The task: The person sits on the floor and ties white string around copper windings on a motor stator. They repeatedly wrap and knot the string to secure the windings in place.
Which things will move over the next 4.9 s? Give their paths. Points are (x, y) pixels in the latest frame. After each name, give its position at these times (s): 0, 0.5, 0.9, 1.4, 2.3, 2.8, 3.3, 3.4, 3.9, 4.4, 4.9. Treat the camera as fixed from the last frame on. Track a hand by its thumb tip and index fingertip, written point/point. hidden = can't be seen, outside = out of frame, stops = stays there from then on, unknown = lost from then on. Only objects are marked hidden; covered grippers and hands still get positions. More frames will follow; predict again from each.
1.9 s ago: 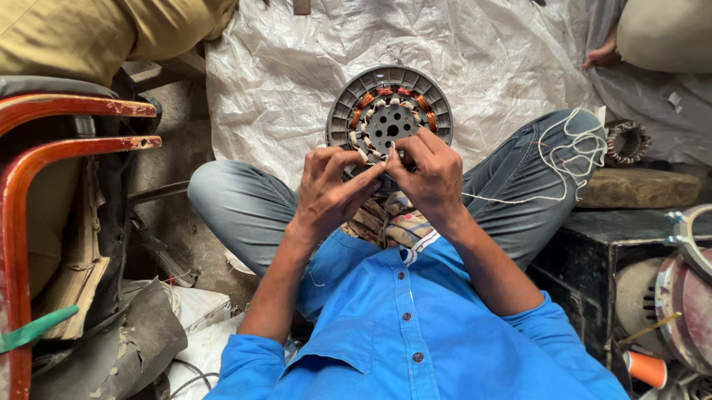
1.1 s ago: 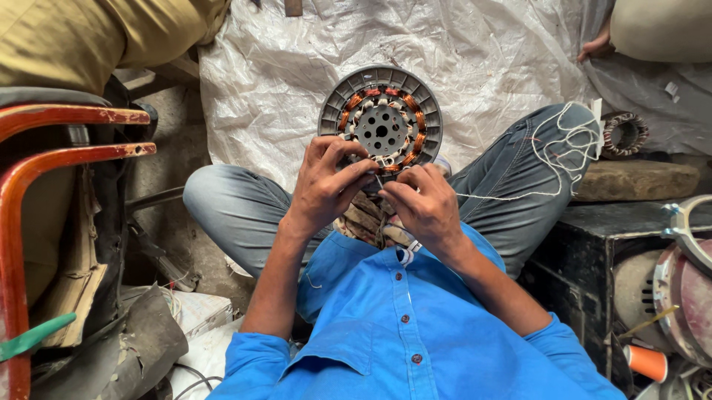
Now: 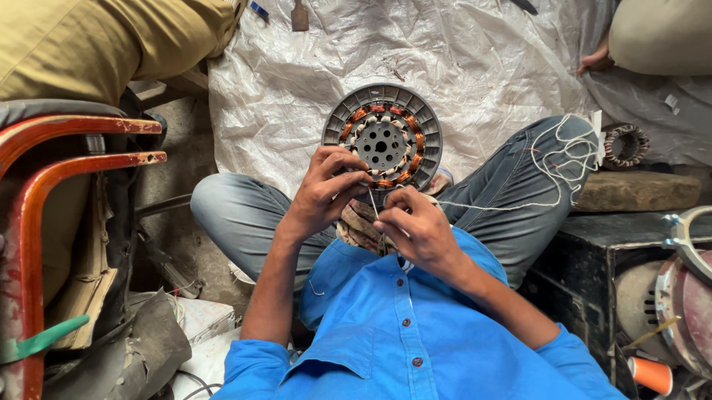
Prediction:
white string: (556, 173) (555, 172) (558, 174) (491, 206) (535, 175) (529, 171) stops
left hand: (364, 191)/(368, 177) (362, 190)/(367, 177) (363, 188)/(369, 175) (388, 243)/(391, 232) (398, 234)/(387, 206) (378, 223)/(371, 222) (392, 232)/(386, 227) (391, 232)/(385, 227) (382, 227)/(377, 212) (361, 189)/(357, 183) (347, 205)/(343, 202)
right hand: (374, 226)/(382, 216) (365, 252)/(369, 248) (361, 263)/(369, 256) (499, 148)/(508, 140) (424, 214)/(428, 207) (399, 228)/(400, 216) (389, 171)/(395, 169) (387, 171)/(392, 171) (379, 172)/(383, 169) (373, 176)/(374, 168) (376, 170)/(377, 151)

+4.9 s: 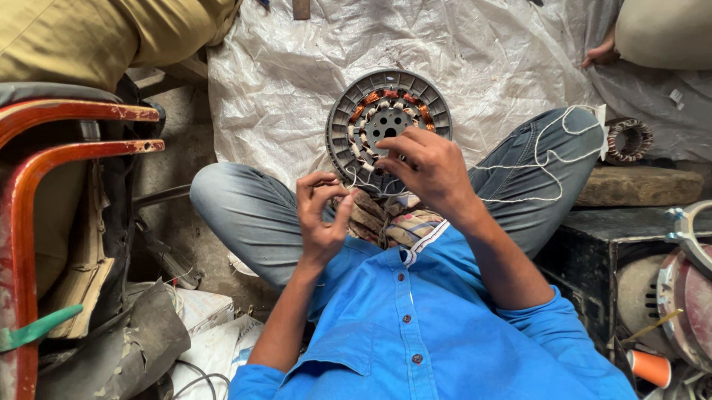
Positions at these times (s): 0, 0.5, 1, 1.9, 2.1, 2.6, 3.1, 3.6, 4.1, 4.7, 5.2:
white string: (536, 167) (524, 151) (443, 179) (436, 191) (418, 206) (376, 236) (426, 181) (434, 201) (458, 206) (523, 159) (524, 156)
left hand: (349, 198)/(345, 195) (223, 240)/(221, 239) (217, 225)/(218, 215) (288, 206)/(278, 205) (347, 241)/(339, 233) (348, 215)/(334, 212) (312, 227)/(301, 222) (351, 242)/(340, 231) (347, 257)/(348, 245) (337, 192)/(332, 186) (345, 200)/(342, 189)
right hand: (379, 163)/(381, 144) (381, 158)/(385, 141) (359, 268)/(341, 253) (648, 130)/(667, 124) (582, 128)/(623, 116) (416, 260)/(412, 246) (584, 137)/(604, 123) (532, 168)/(520, 175) (590, 141)/(601, 137) (388, 185)/(386, 175) (384, 161)/(370, 156)

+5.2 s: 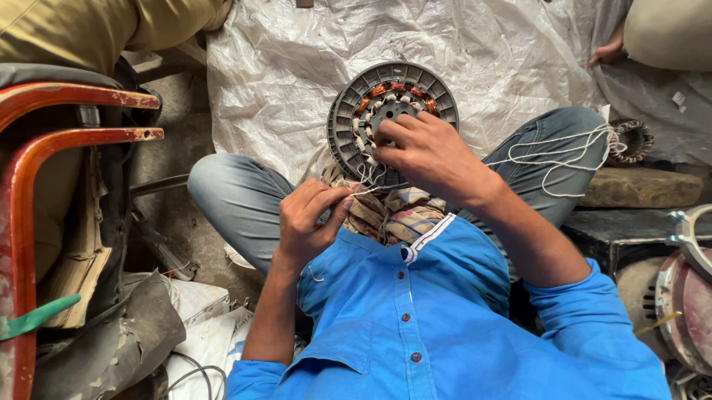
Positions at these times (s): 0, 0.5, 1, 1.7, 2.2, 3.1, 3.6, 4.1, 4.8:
white string: (534, 160) (534, 163) (537, 162) (538, 162) (515, 173) (519, 186) (533, 177) (537, 173) (528, 175)
left hand: (350, 198)/(348, 188) (335, 188)/(332, 185) (370, 236)/(370, 230) (359, 228)/(362, 233) (342, 298)/(341, 295) (337, 281)/(343, 272) (374, 232)/(391, 216) (388, 228)/(392, 219) (375, 222)/(375, 206)
right hand: (391, 160)/(377, 154) (377, 160)/(381, 149) (388, 166)/(377, 156) (393, 161)/(385, 147) (379, 208)/(393, 204) (362, 243)/(356, 238) (375, 252)/(369, 247) (443, 220)/(437, 218) (424, 226)/(426, 216)

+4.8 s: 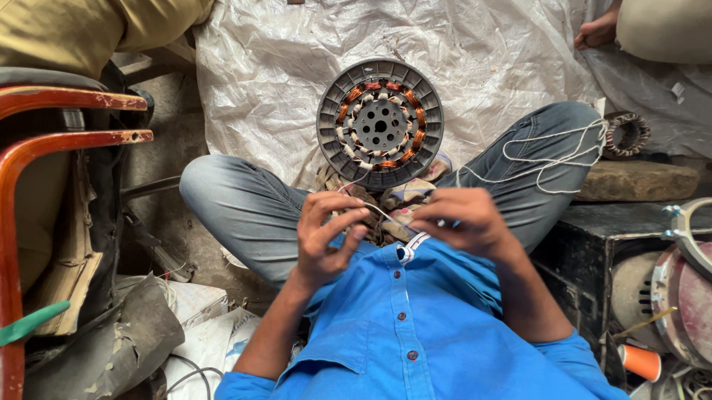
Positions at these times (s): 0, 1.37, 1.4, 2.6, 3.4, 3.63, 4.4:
white string: (517, 172) (401, 180) (400, 179) (348, 175) (390, 214) (517, 210) (341, 189)
left hand: (366, 224)/(364, 208) (282, 210)/(288, 203) (285, 211)/(290, 205) (179, 177)/(182, 170) (318, 204)/(299, 184) (396, 245)/(392, 210) (399, 241)/(403, 210)
right hand: (415, 226)/(417, 216) (459, 167)/(467, 160) (463, 164)/(473, 157) (463, 177)/(465, 168) (448, 249)/(451, 237) (396, 239)/(396, 226) (410, 231)/(413, 221)

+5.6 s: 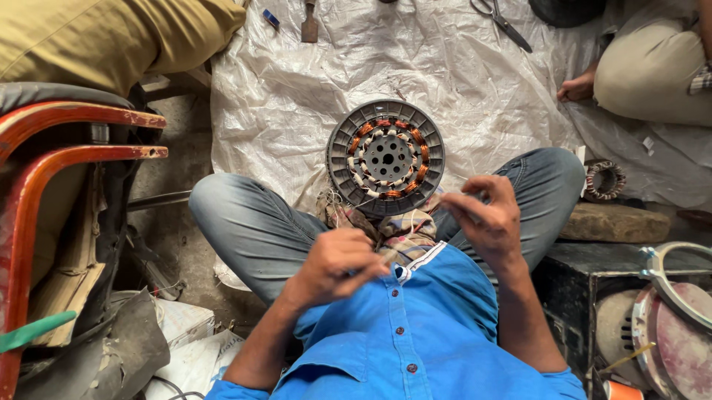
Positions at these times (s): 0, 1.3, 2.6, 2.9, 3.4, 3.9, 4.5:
white string: (350, 209) (360, 202) (385, 182) stops
left hand: (383, 272)/(380, 266) (395, 231)/(392, 226) (378, 201)/(368, 193) stops
right hand: (450, 204)/(450, 193) (408, 225)/(408, 214) (403, 172)/(406, 168) (405, 171)/(408, 167) (400, 172)/(400, 168) stops

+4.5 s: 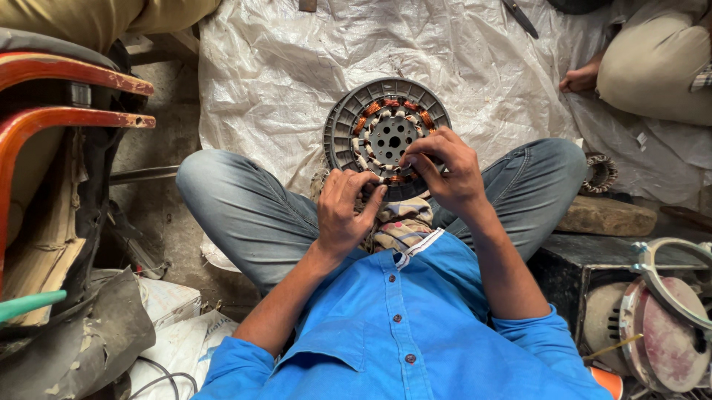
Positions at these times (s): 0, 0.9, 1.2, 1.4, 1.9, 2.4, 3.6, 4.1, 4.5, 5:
white string: (389, 172) (390, 169) (390, 168) (389, 169) (391, 174) (392, 174) (373, 195) (377, 178) (463, 186) (396, 175)
left hand: (383, 187)/(375, 180) (381, 186)/(379, 169) (380, 185)/(379, 171) (380, 184)/(379, 170) (396, 201)/(404, 185) (401, 202)/(403, 187) (387, 238)/(398, 232) (350, 164)/(377, 165) (362, 188)/(377, 192) (359, 193)/(367, 198)
right hand: (410, 157)/(410, 150) (407, 162)/(406, 154) (405, 161)/(402, 153) (404, 164)/(401, 152) (404, 169)/(402, 159) (403, 164)/(404, 154) (399, 224)/(393, 211) (418, 203)/(424, 198) (587, 156)/(591, 154) (472, 202)/(463, 200)

